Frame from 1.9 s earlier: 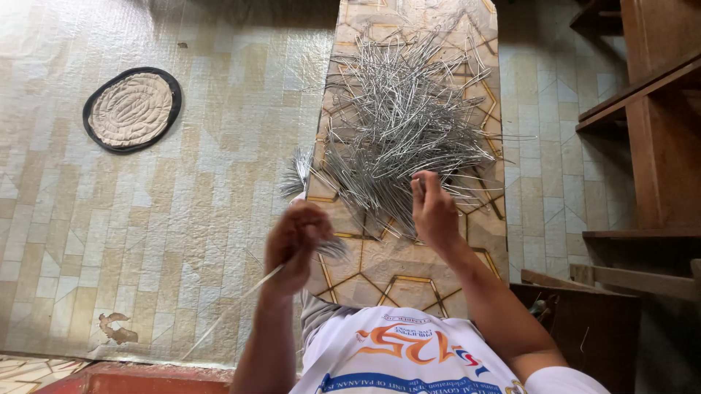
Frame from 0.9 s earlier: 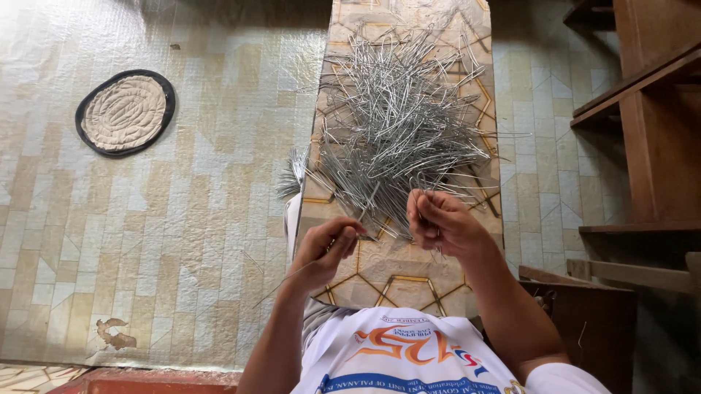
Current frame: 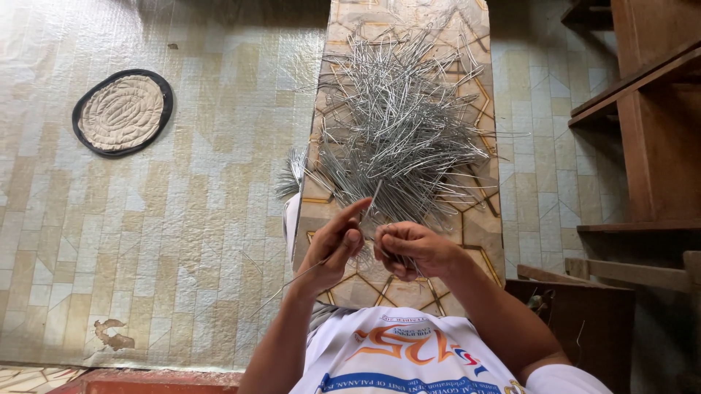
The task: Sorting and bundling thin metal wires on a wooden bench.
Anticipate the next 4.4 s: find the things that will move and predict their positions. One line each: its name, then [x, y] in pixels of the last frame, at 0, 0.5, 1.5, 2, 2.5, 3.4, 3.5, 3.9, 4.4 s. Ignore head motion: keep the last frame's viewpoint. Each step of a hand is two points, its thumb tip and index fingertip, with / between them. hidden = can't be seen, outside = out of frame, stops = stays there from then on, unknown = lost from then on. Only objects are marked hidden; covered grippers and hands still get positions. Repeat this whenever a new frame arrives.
bundle of bent wires threaded on a long wire: [357, 241] [298, 225] [352, 236] [361, 236] [328, 229] [356, 227] [358, 227] [360, 227] [353, 220]
small bunch of bent silver wires: [396, 250] [421, 226] [427, 231] [399, 239] [435, 204] [436, 195] [431, 197] [403, 196] hidden
left hand: [356, 230]/[370, 206] [291, 218]/[310, 212] [364, 231]/[372, 231] [368, 227]/[384, 212] [333, 210]/[351, 202] [365, 216]/[380, 215] [368, 217]/[381, 217] [370, 218]/[384, 217] [356, 214]/[370, 194]
right hand: [384, 237]/[377, 252] [413, 202]/[405, 214] [419, 218]/[409, 233] [394, 235]/[389, 254] [434, 186]/[418, 199] [446, 174]/[418, 167] [434, 182]/[410, 177] [406, 199]/[392, 178] [387, 233]/[387, 188]

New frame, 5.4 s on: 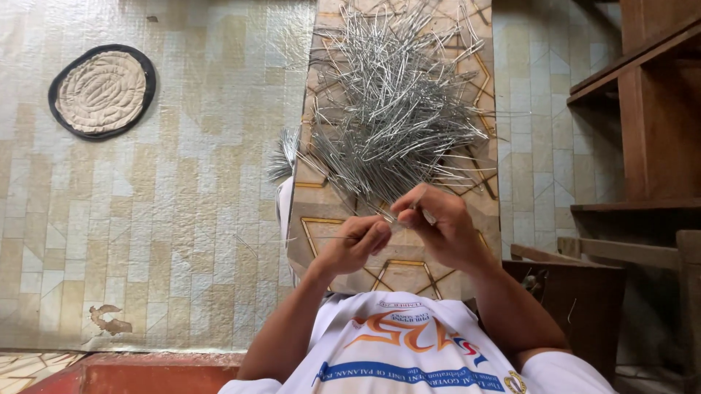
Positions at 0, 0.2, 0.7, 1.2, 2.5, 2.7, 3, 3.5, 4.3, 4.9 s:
bundle of bent wires threaded on a long wire: [375, 228] [334, 226] [329, 216] [332, 216] [336, 212] [336, 210] [342, 211] [345, 212] [346, 207] [340, 207]
few hairpin-shaped silver wires: hidden hidden hidden [461, 142] [429, 163] [419, 159] [401, 151] [372, 165] [369, 181] [450, 179]
left hand: [386, 224]/[379, 252] [341, 205]/[344, 231] [331, 194]/[333, 223] [335, 193]/[340, 222] [340, 192]/[346, 215] [342, 189]/[346, 215] [351, 193]/[353, 223] [354, 194]/[354, 222] [353, 191]/[354, 218] [350, 196]/[334, 166]
right hand: [399, 215]/[393, 210] [419, 188]/[418, 178] [457, 181]/[458, 184] [464, 147]/[458, 137] [439, 161]/[442, 152] [457, 148]/[462, 142] [416, 143]/[417, 134] [380, 156]/[376, 147] [379, 188]/[365, 177] [447, 185]/[441, 169]

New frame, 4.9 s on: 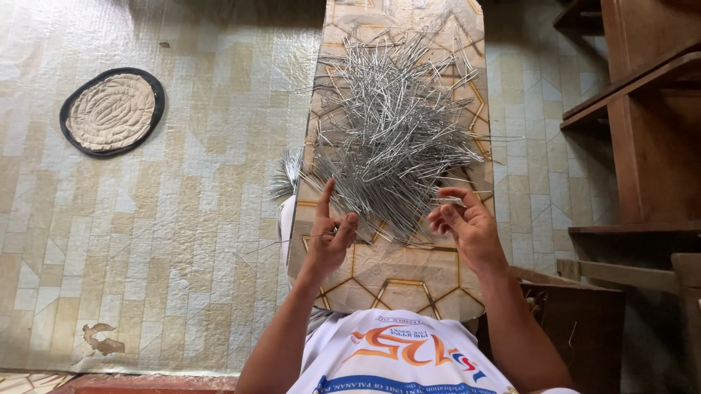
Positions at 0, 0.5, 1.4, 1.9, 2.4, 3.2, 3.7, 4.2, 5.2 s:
bundle of bent wires threaded on a long wire: [343, 228] [342, 230] [350, 234] [358, 247] [387, 263] [382, 261] [377, 257] [376, 257] [284, 216]
few hairpin-shaped silver wires: [449, 201] [449, 199] [376, 214] hidden hidden hidden hidden hidden hidden
left hand: [352, 217]/[337, 187] [353, 220]/[363, 222] [361, 222]/[364, 237] [344, 253]/[375, 218] [409, 263]/[403, 278] [394, 246]/[387, 269] [386, 237]/[381, 262] [385, 238]/[385, 261] [299, 197]/[297, 202]
right hand: [446, 207]/[441, 192] [448, 207]/[441, 190] [380, 220]/[376, 193] [392, 258]/[388, 263] [419, 250]/[412, 260] [439, 160]/[436, 157] [437, 183]/[432, 178] [427, 208]/[418, 203] [415, 244]/[412, 230]

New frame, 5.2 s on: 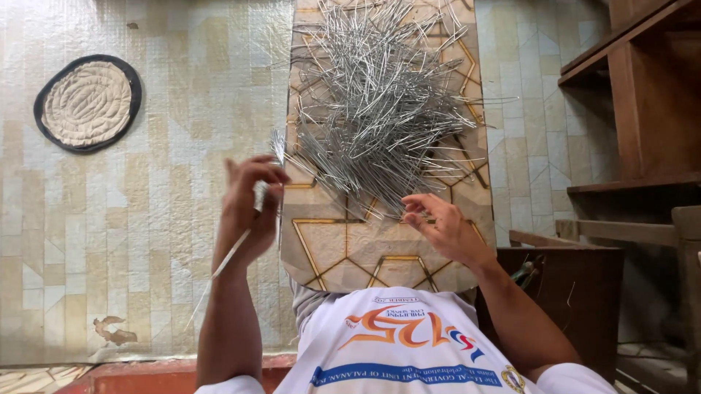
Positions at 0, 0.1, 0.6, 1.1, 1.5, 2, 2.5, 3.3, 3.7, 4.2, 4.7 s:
bundle of bent wires threaded on a long wire: [261, 200] [259, 200] [269, 213] [293, 235] [289, 233] [298, 229] [318, 225] [327, 223] stops
thick handful of looped silver wires: hidden hidden hidden [315, 146] [316, 142] [338, 142] [457, 134] [437, 168] [443, 170] [437, 196] [429, 200]
left hand: [276, 179]/[273, 185] [251, 176]/[257, 179] [286, 207]/[287, 210] [296, 230]/[312, 233] [291, 223]/[307, 232] [295, 216]/[313, 226] [321, 212]/[335, 225] [326, 208]/[342, 224] [332, 210]/[342, 229] [345, 211]/[350, 225] [342, 211]/[351, 219]
right hand: [405, 218]/[401, 203] [404, 217]/[402, 202] [361, 200]/[363, 186] [288, 171]/[306, 130] [310, 149]/[313, 142] [328, 141]/[328, 132] [455, 115]/[461, 109] [421, 157]/[441, 146] [427, 160]/[427, 151] [413, 192]/[411, 186] [401, 203]/[399, 196]

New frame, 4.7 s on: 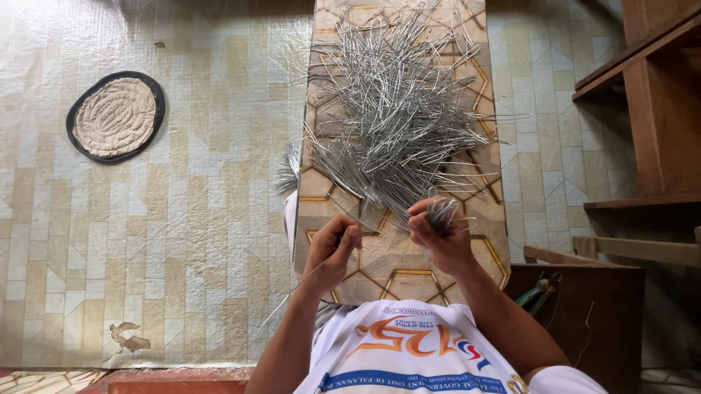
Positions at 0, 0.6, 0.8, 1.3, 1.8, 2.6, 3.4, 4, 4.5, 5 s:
bundle of bent wires threaded on a long wire: [344, 239] [261, 216] [241, 224] [395, 251] [405, 244] [399, 238] [362, 235] [369, 231] [360, 226] [364, 223]
thick handful of looped silver wires: [440, 217] [427, 222] [434, 217] [448, 161] [445, 165] [423, 177] [420, 202] [429, 195] [428, 193] [449, 189]
left hand: [355, 227]/[364, 234] [215, 214]/[237, 205] [206, 214]/[233, 212] [416, 244]/[417, 249] [419, 231]/[424, 238] [406, 225]/[414, 235] [374, 223]/[388, 224] [371, 227]/[385, 225] [358, 211]/[366, 209] [375, 207]/[381, 216]
right hand: [413, 219]/[411, 212] [407, 225]/[408, 227] [414, 212]/[414, 219] [435, 144]/[435, 148] [433, 144]/[435, 145] [409, 162]/[415, 164] [407, 196]/[408, 196] [415, 190]/[413, 192] [414, 192]/[412, 199] [432, 180]/[424, 188]

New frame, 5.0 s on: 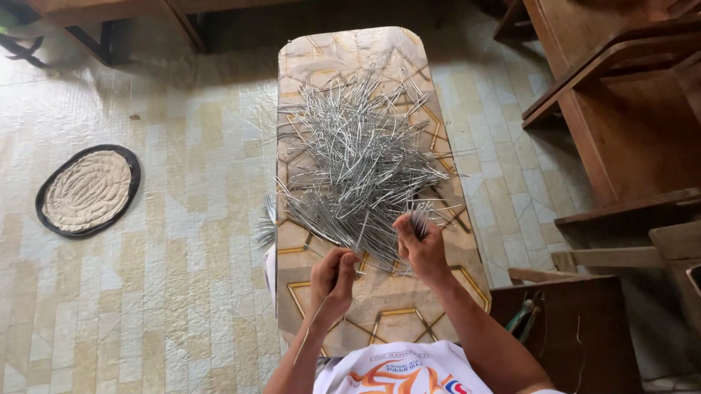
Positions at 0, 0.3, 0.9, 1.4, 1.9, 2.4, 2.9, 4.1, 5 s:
bundle of bent wires threaded on a long wire: [342, 271] [349, 266] [352, 269] [350, 272] [233, 262] [344, 286] [362, 291] [285, 270] [272, 274]
thick handful of looped silver wires: [418, 228] [420, 239] [414, 245] [389, 269] [415, 261] [427, 236] [420, 241] [402, 248] [430, 239]
left hand: [349, 254]/[357, 262] [362, 250]/[369, 262] [365, 255]/[372, 266] [339, 247]/[351, 255] [183, 251]/[198, 255] [352, 272]/[361, 281] [377, 278]/[379, 287] [234, 281]/[270, 278] [279, 291]/[281, 258]
right hand: [400, 222]/[395, 229] [407, 233]/[397, 245] [402, 247]/[393, 260] [377, 278]/[374, 293] [403, 264]/[400, 277] [407, 231]/[399, 239] [408, 228]/[408, 228] [392, 237]/[393, 235] [417, 228]/[417, 230]

